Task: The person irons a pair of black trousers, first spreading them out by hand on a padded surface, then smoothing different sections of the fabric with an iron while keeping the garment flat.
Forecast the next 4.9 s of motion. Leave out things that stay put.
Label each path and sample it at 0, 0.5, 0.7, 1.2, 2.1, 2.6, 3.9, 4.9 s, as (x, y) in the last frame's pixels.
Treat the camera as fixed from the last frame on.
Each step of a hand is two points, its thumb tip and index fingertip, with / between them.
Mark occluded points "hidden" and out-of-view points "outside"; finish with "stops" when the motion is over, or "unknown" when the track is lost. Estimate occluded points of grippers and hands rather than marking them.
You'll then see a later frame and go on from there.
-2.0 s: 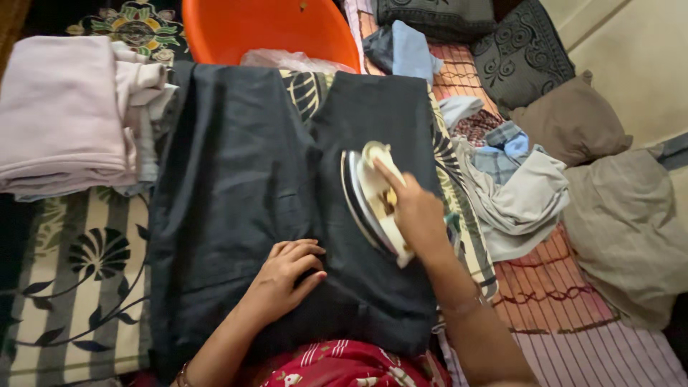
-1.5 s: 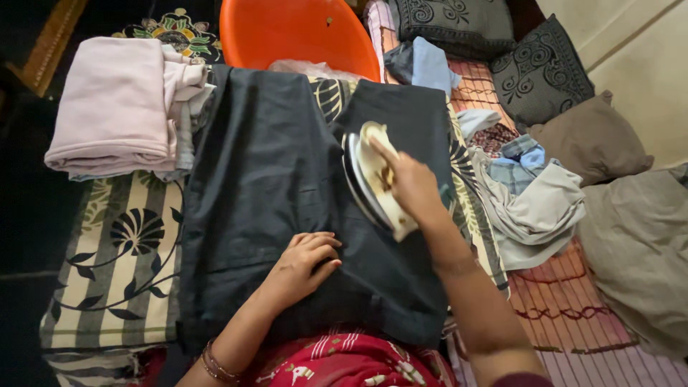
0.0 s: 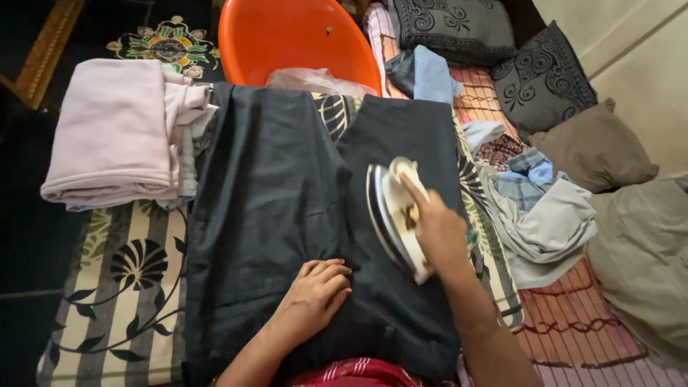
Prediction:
cream electric iron: (400, 219) (394, 172) (406, 239) (379, 184) (408, 214) (406, 172) (381, 194) (422, 277)
left hand: (348, 293)/(347, 284) (344, 293)/(344, 285) (347, 292)/(346, 283) (346, 288)/(347, 279) (346, 287)/(346, 278) (342, 291)/(343, 283) (343, 280)/(343, 275) (363, 322)/(365, 294)
right hand: (424, 213)/(403, 175) (402, 166)/(394, 128) (426, 234)/(406, 196) (392, 176)/(378, 143) (433, 208)/(414, 172) (417, 165)/(406, 128) (410, 196)/(387, 153) (445, 298)/(454, 243)

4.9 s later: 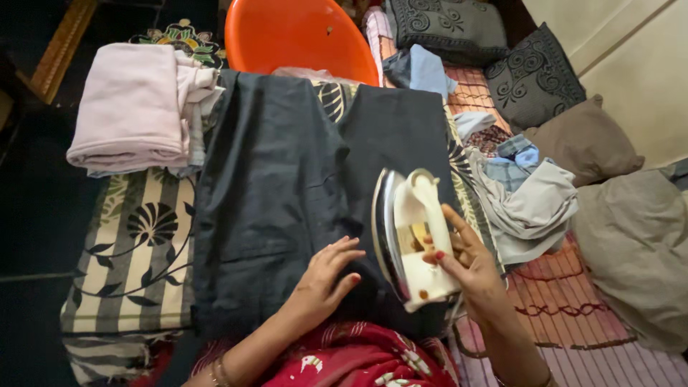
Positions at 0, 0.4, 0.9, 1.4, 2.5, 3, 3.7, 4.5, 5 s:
cream electric iron: (413, 239) (301, 230) (288, 213) (296, 226) (300, 254) (306, 177) (273, 169) (292, 191) (303, 156)
left hand: (359, 278)/(361, 254) (300, 260)/(291, 223) (297, 218)/(282, 173) (286, 236)/(295, 187) (297, 256)/(301, 212) (305, 174)/(306, 137) (271, 163)/(263, 126) (288, 189)/(286, 151) (303, 151)/(304, 115)
right hand: (434, 255)/(442, 208) (308, 247)/(322, 192) (364, 207)/(360, 182) (377, 206)/(373, 188) (382, 204)/(374, 192) stops

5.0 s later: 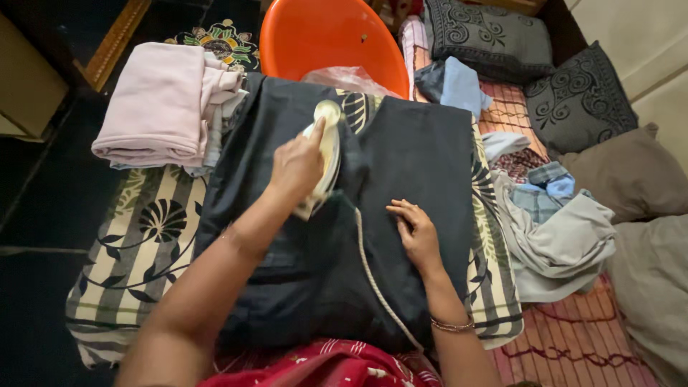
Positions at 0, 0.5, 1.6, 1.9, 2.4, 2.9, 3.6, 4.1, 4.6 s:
cream electric iron: (318, 159) (318, 210) (325, 181) (322, 168) (288, 236) (300, 183) (287, 180) (290, 248) (319, 173)
left hand: (318, 153)/(323, 118) (318, 208)/(320, 169) (326, 180)/(327, 141) (325, 167)/(326, 128) (282, 237)/(283, 193) (301, 181)/(299, 141) (283, 174)/(277, 133) (282, 246)/(288, 202) (320, 166)/(317, 129)

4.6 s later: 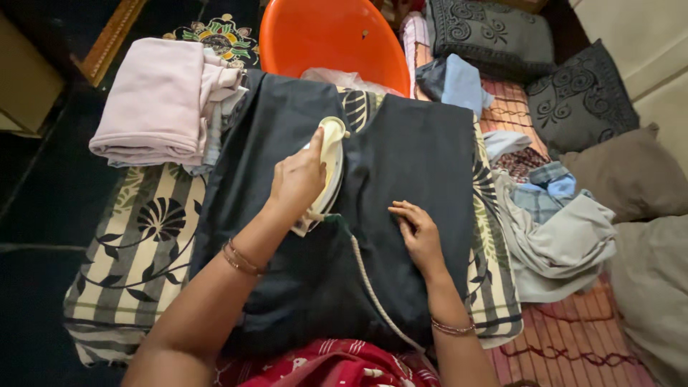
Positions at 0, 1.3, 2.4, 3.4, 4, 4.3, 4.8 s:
cream electric iron: (321, 175) (305, 224) (304, 188) (284, 196) (287, 130) (283, 172) (287, 119)
left hand: (322, 168)/(319, 130) (310, 216)/(302, 174) (306, 175)/(296, 137) (286, 183)/(272, 143) (291, 115)/(274, 84) (286, 157)/(271, 121) (290, 105)/(275, 73)

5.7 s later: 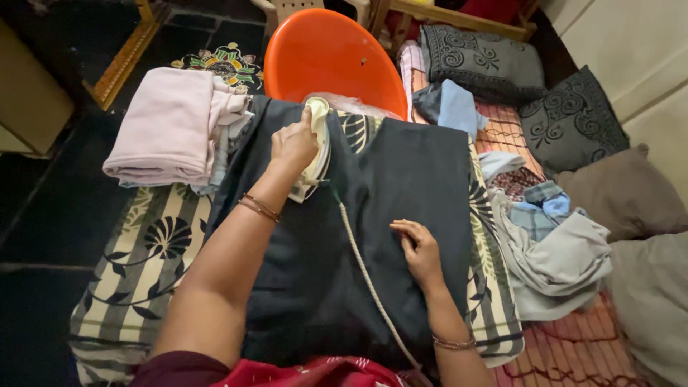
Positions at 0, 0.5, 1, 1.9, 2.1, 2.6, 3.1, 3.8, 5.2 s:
cream electric iron: (310, 149) (307, 243) (314, 223) (298, 234) (283, 254) (282, 189) (276, 227) (290, 195) (331, 209)
left hand: (314, 136)/(305, 108) (315, 232)/(304, 195) (327, 214)/(312, 178) (306, 221)/(293, 185) (289, 243)/(277, 204) (289, 177)/(273, 144) (279, 213)/(261, 178) (299, 180)/(282, 149) (340, 196)/(330, 163)

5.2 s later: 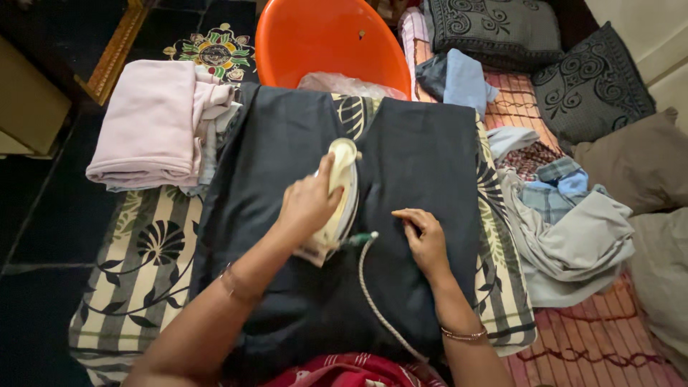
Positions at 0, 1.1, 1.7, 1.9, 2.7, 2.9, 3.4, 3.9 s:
cream electric iron: (332, 202) (281, 150) (283, 198) (286, 166) (299, 214) (304, 182) (306, 219) (324, 167)
left hand: (341, 188)/(328, 153) (288, 134)/(263, 110) (287, 182)/(267, 150) (291, 150)/(271, 121) (309, 200)/(289, 164) (315, 164)/(294, 137) (317, 202)/(298, 169) (335, 153)/(314, 123)

